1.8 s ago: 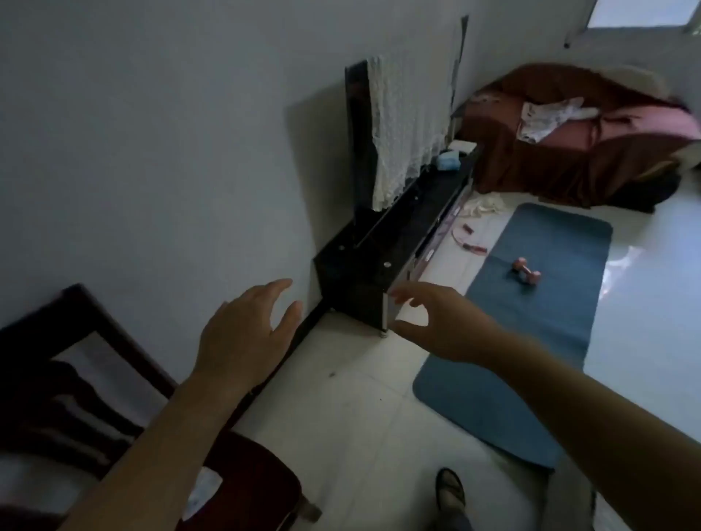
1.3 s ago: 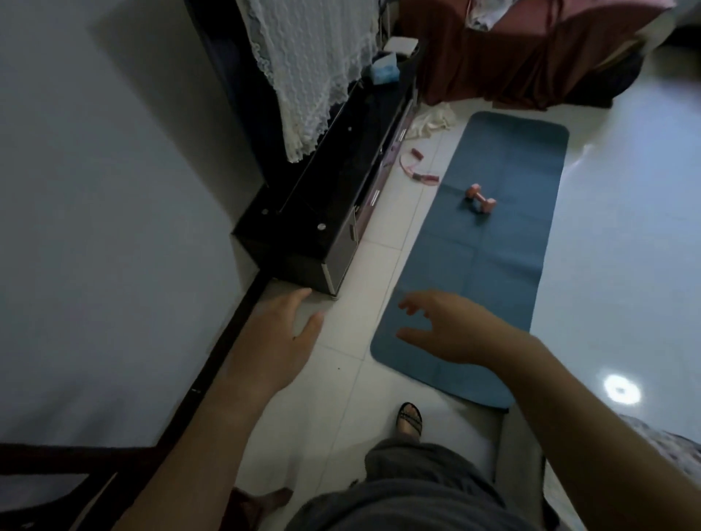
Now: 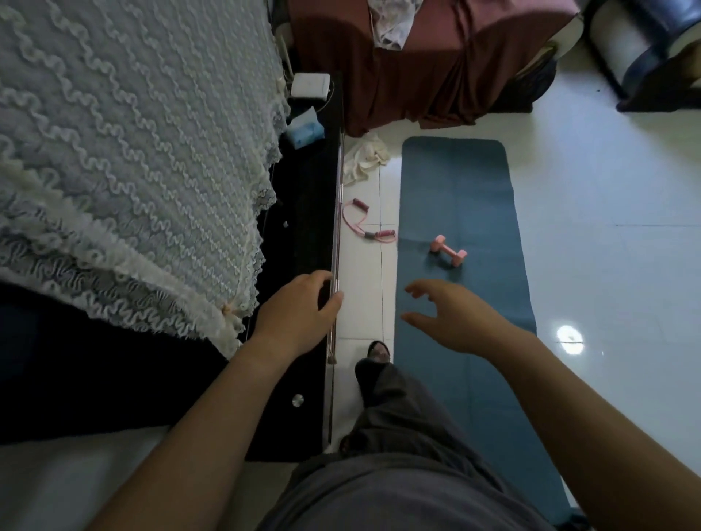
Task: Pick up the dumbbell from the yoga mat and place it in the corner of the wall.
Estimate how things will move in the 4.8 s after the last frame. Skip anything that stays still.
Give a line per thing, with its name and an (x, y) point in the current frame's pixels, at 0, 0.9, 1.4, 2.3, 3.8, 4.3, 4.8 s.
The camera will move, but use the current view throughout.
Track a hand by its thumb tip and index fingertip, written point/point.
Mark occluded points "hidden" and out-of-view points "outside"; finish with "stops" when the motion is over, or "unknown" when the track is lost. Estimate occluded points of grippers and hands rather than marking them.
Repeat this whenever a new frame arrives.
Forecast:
pink dumbbell: (448, 251) (448, 251) (448, 251) (447, 250) (459, 227) (531, 181) (514, 235)
left hand: (341, 287)/(332, 268) (420, 131)/(419, 130) (444, 167)/(444, 167) (446, 239)/(445, 230) (453, 212)/(465, 206) (523, 155)/(547, 148) (517, 199)/(551, 203)
right hand: (400, 311)/(402, 284) (442, 151)/(450, 148) (461, 176)/(467, 175) (452, 248)/(465, 247) (470, 225)/(485, 222) (544, 177)/(571, 174) (515, 227)/(550, 239)

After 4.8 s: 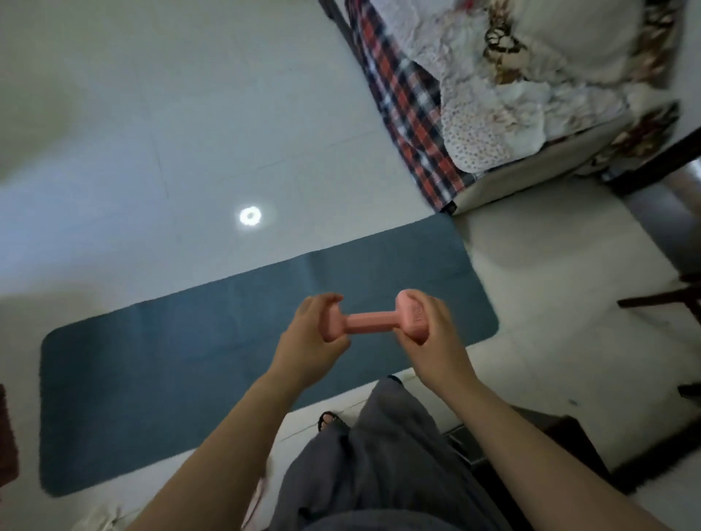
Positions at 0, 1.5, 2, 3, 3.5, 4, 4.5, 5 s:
pink dumbbell: (371, 321) outside outside outside outside (631, 441) stops
left hand: (346, 335)/(341, 293) outside outside outside outside (634, 430)/(645, 449) (639, 434)/(646, 451) (643, 435)/(647, 449)
right hand: (395, 330)/(405, 289) outside outside outside (691, 456)/(698, 475) (620, 442)/(626, 458) stops

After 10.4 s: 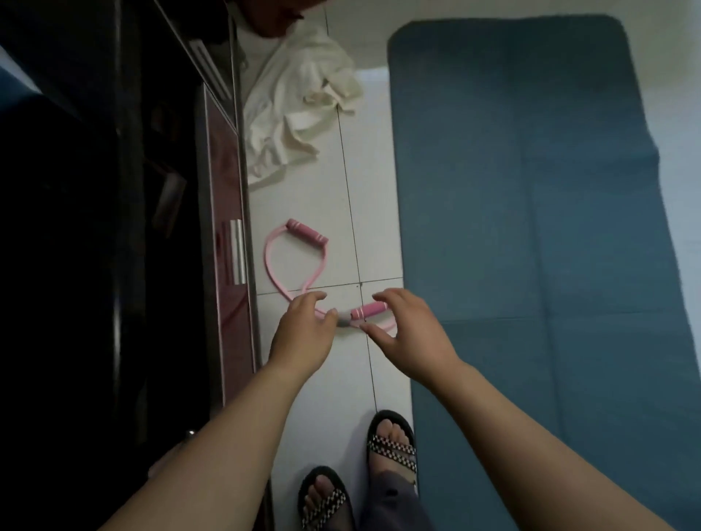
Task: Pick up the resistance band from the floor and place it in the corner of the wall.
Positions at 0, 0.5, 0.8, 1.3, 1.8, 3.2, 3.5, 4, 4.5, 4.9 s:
pink resistance band: (335, 314) (335, 319) (341, 316) (517, 455) hidden hidden hidden hidden hidden hidden
left hand: (332, 308)/(326, 292) (315, 323)/(308, 308) (313, 316)/(306, 302) (443, 453)/(429, 365) unknown
right hand: (362, 321)/(371, 294) (340, 335)/(344, 310) (345, 326)/(348, 316) (530, 500)/(531, 429) unknown

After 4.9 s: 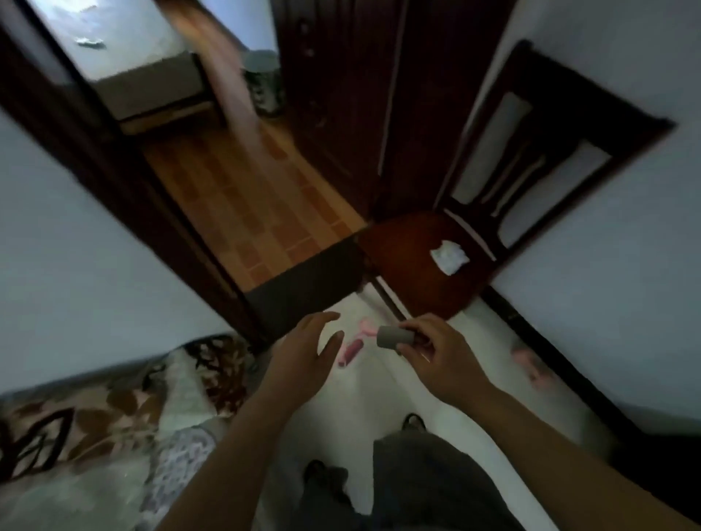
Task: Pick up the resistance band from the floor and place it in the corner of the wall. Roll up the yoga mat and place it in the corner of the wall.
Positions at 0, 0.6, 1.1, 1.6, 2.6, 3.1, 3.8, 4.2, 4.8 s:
pink resistance band: (391, 337) (643, 328) outside (535, 369) (535, 369) (535, 369) (535, 369) hidden hidden
left hand: (343, 329)/(342, 308) (620, 302)/(617, 292) outside outside outside outside outside outside outside
right hand: (398, 348)/(398, 330) (643, 339)/(650, 329) outside outside outside outside outside outside outside

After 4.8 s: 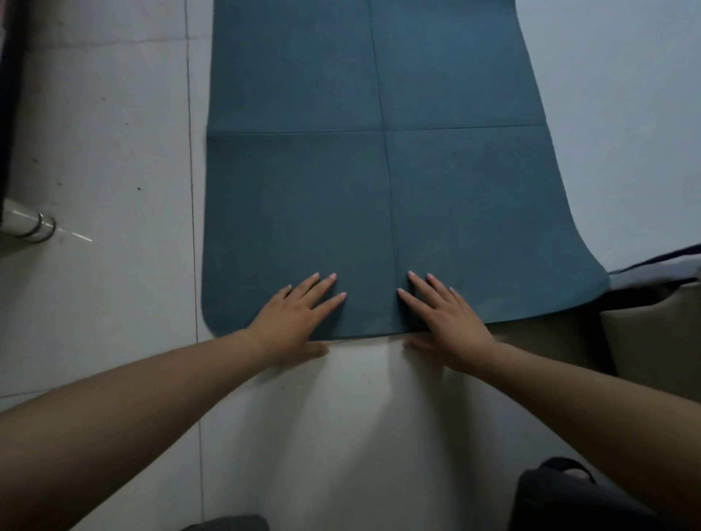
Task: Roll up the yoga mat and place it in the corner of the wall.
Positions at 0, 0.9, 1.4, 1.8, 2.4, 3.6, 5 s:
blue and green yoga mat: (383, 137) (364, 10) (372, 27) (349, 12) (312, 62) (331, 73) (327, 71)
left hand: (330, 344)/(345, 286) (297, 243)/(295, 243) (295, 268)/(295, 248) (250, 263)/(248, 250) (212, 362)/(210, 347) (310, 288)/(306, 252) (274, 302)/(287, 262)
right hand: (403, 337)/(400, 283) (421, 247)/(423, 248) (432, 247)/(431, 246) (405, 252)/(405, 246) (376, 311)/(372, 302) (361, 287)/(345, 227) (368, 294)/(356, 264)

